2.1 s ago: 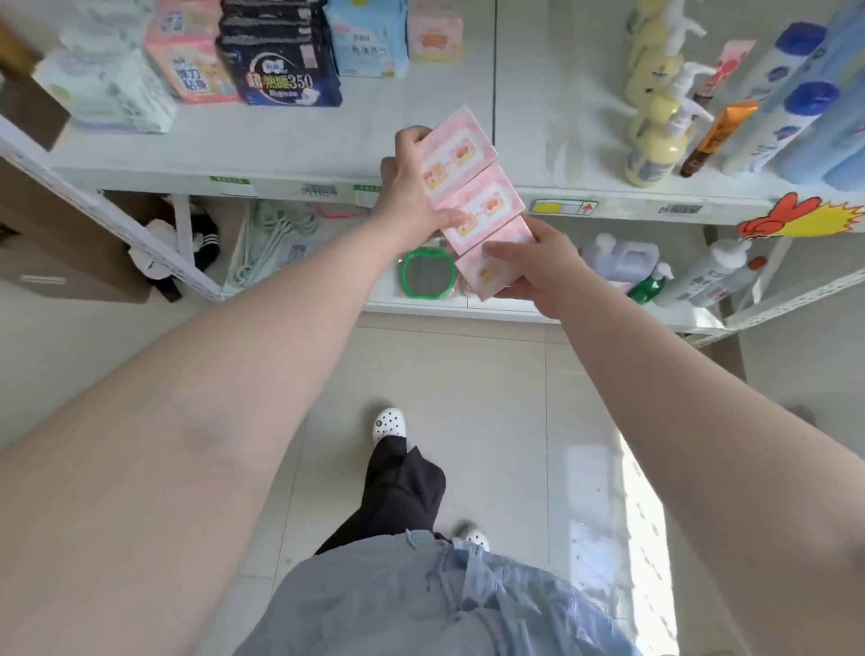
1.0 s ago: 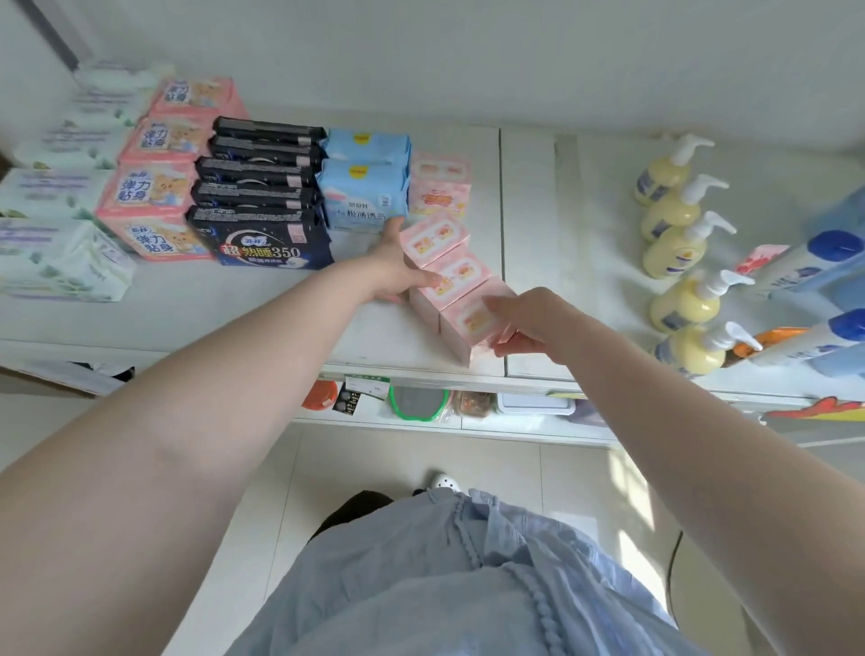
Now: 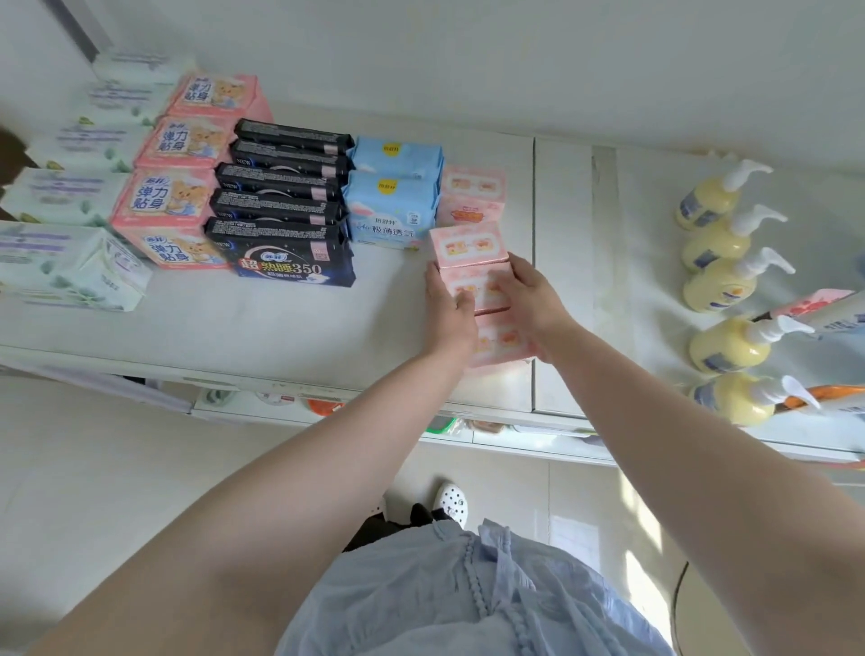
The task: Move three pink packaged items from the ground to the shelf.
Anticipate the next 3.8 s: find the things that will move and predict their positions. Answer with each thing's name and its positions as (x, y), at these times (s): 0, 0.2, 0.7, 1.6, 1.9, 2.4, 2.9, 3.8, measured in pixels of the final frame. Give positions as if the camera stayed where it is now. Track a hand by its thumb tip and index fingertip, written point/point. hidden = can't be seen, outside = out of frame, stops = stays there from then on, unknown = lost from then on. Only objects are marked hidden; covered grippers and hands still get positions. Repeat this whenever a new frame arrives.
bunch of three small pink packs: (480, 289) (477, 279) (471, 269) (467, 260) (466, 258) (465, 257) (476, 259) (476, 259)
left hand: (469, 290)/(444, 262) (460, 278)/(455, 244) (454, 265)/(451, 246) (465, 327)/(432, 291) (452, 319)/(449, 276) (450, 316)/(443, 264) (471, 273)/(458, 221) (505, 329)/(485, 251)
right hand: (500, 275)/(484, 256) (500, 268)/(486, 250) (496, 264)/(483, 243) (482, 311)/(474, 284) (476, 305)/(478, 277) (477, 302)/(482, 268) (504, 200)/(522, 184) (497, 192)/(503, 180)

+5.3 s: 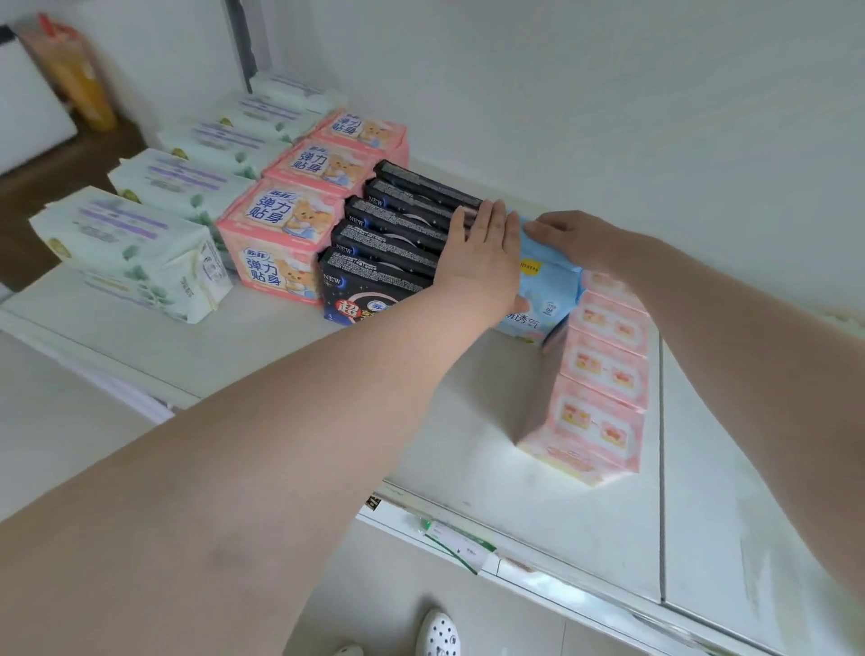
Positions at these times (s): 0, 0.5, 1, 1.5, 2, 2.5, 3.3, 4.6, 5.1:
left hand: (527, 292)/(509, 202) (454, 317)/(392, 226) (405, 324)/(397, 235) (383, 334)/(407, 235) (375, 327)/(407, 230) (390, 306)/(399, 214) (387, 276)/(381, 194) (629, 368)/(632, 309) (644, 465)/(639, 361)
right hand: (526, 225)/(541, 249) (433, 167)/(433, 170) (392, 181)/(397, 202) (396, 184)/(415, 205) (402, 193)/(419, 204) (407, 198)/(422, 206) (419, 202)/(441, 190) (652, 314)/(654, 308) (648, 341)/(612, 337)

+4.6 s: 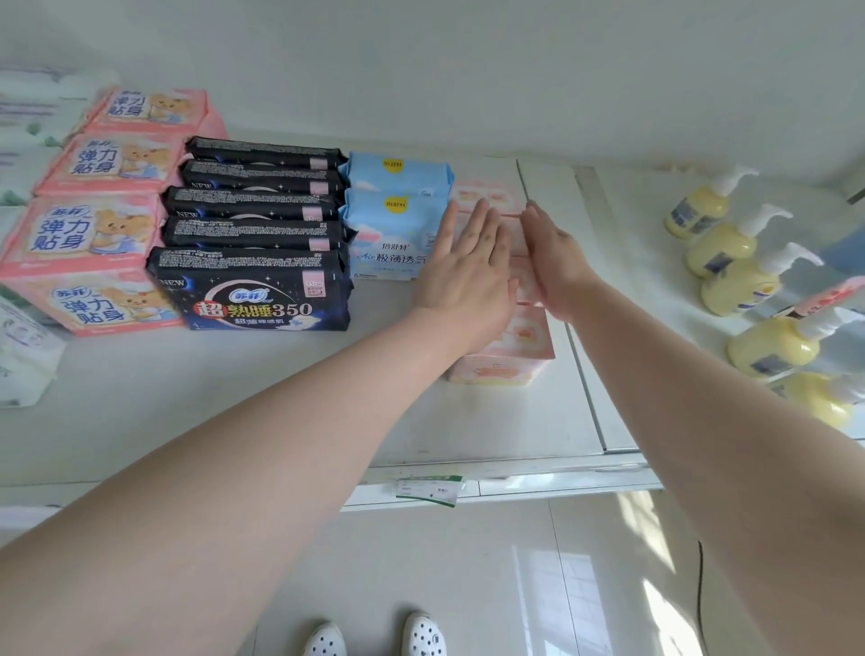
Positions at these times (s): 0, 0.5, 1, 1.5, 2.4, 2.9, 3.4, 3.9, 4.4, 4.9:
left hand: (517, 269)/(502, 214) (555, 349)/(523, 259) (542, 316)/(505, 243) (478, 244)/(459, 182) (68, 242)/(10, 110) (62, 248)/(55, 140) outside outside outside outside
right hand: (521, 213)/(523, 208) (526, 239)/(496, 247) (516, 225)/(511, 219) (512, 193)/(526, 176) (170, 92)/(173, 64) (120, 104)/(130, 79) outside outside outside outside

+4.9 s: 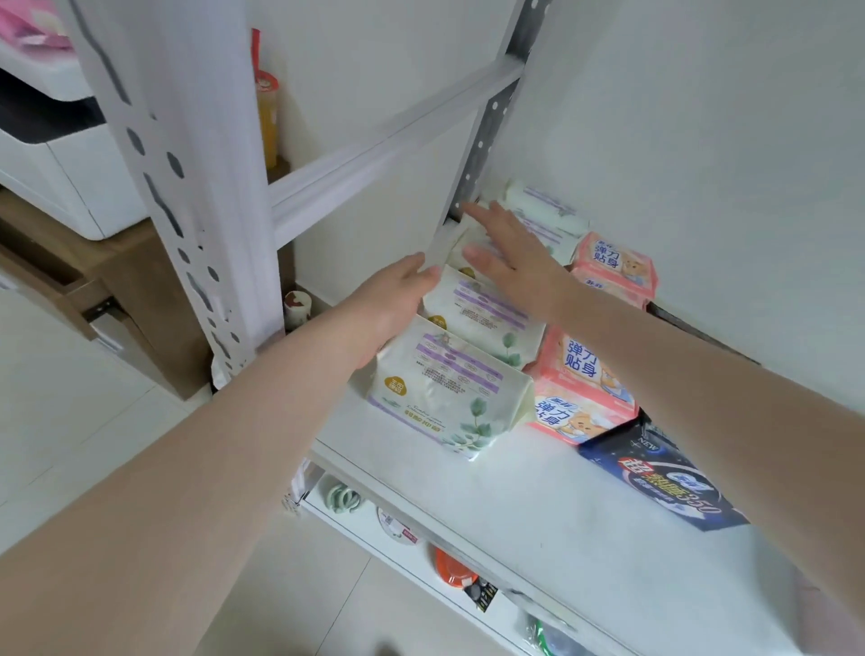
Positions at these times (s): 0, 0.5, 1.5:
left hand: (442, 265)/(429, 252) (452, 323)/(441, 273) (725, 407)/(722, 339)
right hand: (461, 244)/(462, 205) (492, 342)/(519, 282) outside

